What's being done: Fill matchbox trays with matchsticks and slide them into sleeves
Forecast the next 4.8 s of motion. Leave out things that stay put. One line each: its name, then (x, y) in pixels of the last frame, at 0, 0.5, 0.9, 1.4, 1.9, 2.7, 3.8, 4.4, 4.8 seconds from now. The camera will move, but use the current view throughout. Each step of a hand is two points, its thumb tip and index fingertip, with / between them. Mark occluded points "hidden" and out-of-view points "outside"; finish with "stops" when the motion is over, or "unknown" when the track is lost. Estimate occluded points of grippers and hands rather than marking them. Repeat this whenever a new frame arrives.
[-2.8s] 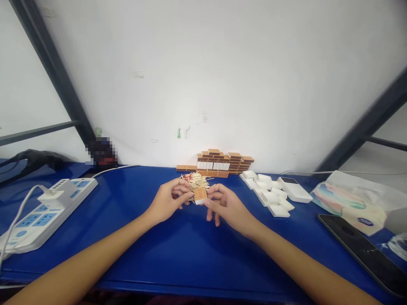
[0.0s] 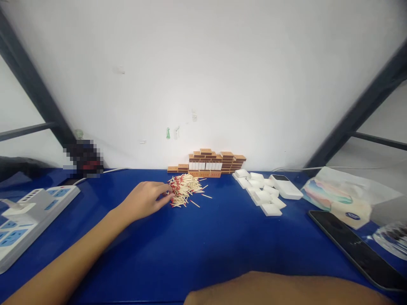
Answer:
white matchbox tray: (243, 182) (243, 182) (241, 182) (202, 204) (192, 225) (190, 226) (189, 220) (188, 217) (190, 216)
red-tipped matchstick: (207, 197) (207, 197) (207, 197) (206, 196) (205, 196) (193, 224) hidden hidden hidden
left hand: (172, 194)/(172, 193) (176, 202)/(175, 203) (174, 202)/(173, 202) (183, 216)/(182, 204) (187, 234)/(185, 217) (187, 235)/(185, 223) (184, 227)/(182, 217) (184, 227)/(180, 219) (185, 225)/(184, 213)

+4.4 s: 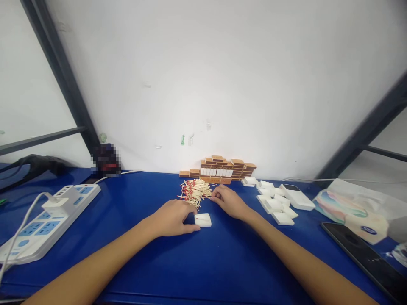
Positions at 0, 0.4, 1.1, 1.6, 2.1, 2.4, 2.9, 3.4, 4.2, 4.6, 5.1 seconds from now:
red-tipped matchstick: (209, 197) (214, 199) (204, 217) hidden hidden hidden hidden hidden hidden hidden hidden
right hand: (212, 198)/(213, 199) (218, 197)/(219, 201) (207, 218)/(207, 219) (210, 206)/(211, 209) (214, 200)/(211, 200) (214, 198)/(215, 202) (208, 201)/(211, 204) (210, 211)/(213, 215) (218, 198)/(217, 196) (219, 193)/(221, 195) (211, 199)/(213, 200)

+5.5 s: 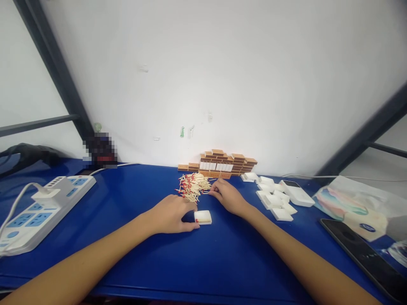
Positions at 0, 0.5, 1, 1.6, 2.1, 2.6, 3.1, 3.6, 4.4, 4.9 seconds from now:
red-tipped matchstick: hidden hidden hidden hidden hidden hidden hidden (208, 189) (206, 201) (206, 208)
right hand: (210, 192)/(213, 193) (213, 192)/(214, 195) (211, 193)/(214, 196) (208, 201)/(210, 206) (205, 206)/(206, 210) (204, 212)/(208, 216) (209, 207)/(209, 213) (210, 190)/(212, 192) (213, 198)/(214, 202) (210, 207)/(212, 210)

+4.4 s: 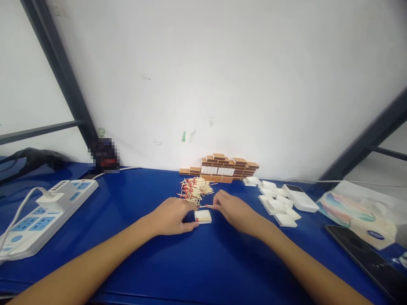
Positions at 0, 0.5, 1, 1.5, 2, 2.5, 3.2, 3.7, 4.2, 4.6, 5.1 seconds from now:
red-tipped matchstick: (207, 206) (207, 213) (206, 212) (202, 215) hidden hidden hidden hidden hidden hidden hidden
red-tipped matchstick: hidden hidden hidden hidden hidden hidden (212, 187) (211, 200) (202, 213) (201, 213) hidden
right hand: (215, 203)/(216, 207) (212, 212)/(214, 215) (213, 210)/(211, 213) (207, 212)/(206, 217) (206, 212)/(203, 215) (213, 190)/(211, 188) (216, 186)/(216, 189) (215, 199)/(217, 203) (209, 213)/(209, 218) (206, 213)/(208, 218) (207, 215)/(206, 220)

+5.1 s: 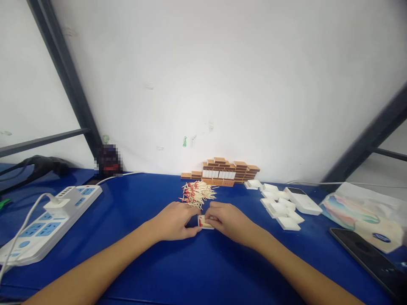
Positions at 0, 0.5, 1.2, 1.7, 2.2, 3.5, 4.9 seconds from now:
right hand: (209, 220)/(209, 224) (217, 202)/(216, 205) (217, 197)/(218, 200) (214, 200)/(215, 201) (212, 197)/(213, 199) (227, 200)/(228, 203) (206, 214)/(203, 215)

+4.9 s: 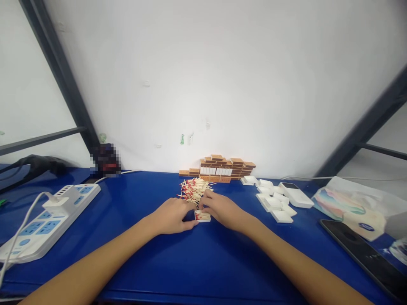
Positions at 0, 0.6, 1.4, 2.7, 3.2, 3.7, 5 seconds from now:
right hand: (204, 210)/(202, 211) (205, 211)/(206, 214) (207, 213)/(211, 217) (217, 199)/(217, 203) (205, 208)/(207, 211) stops

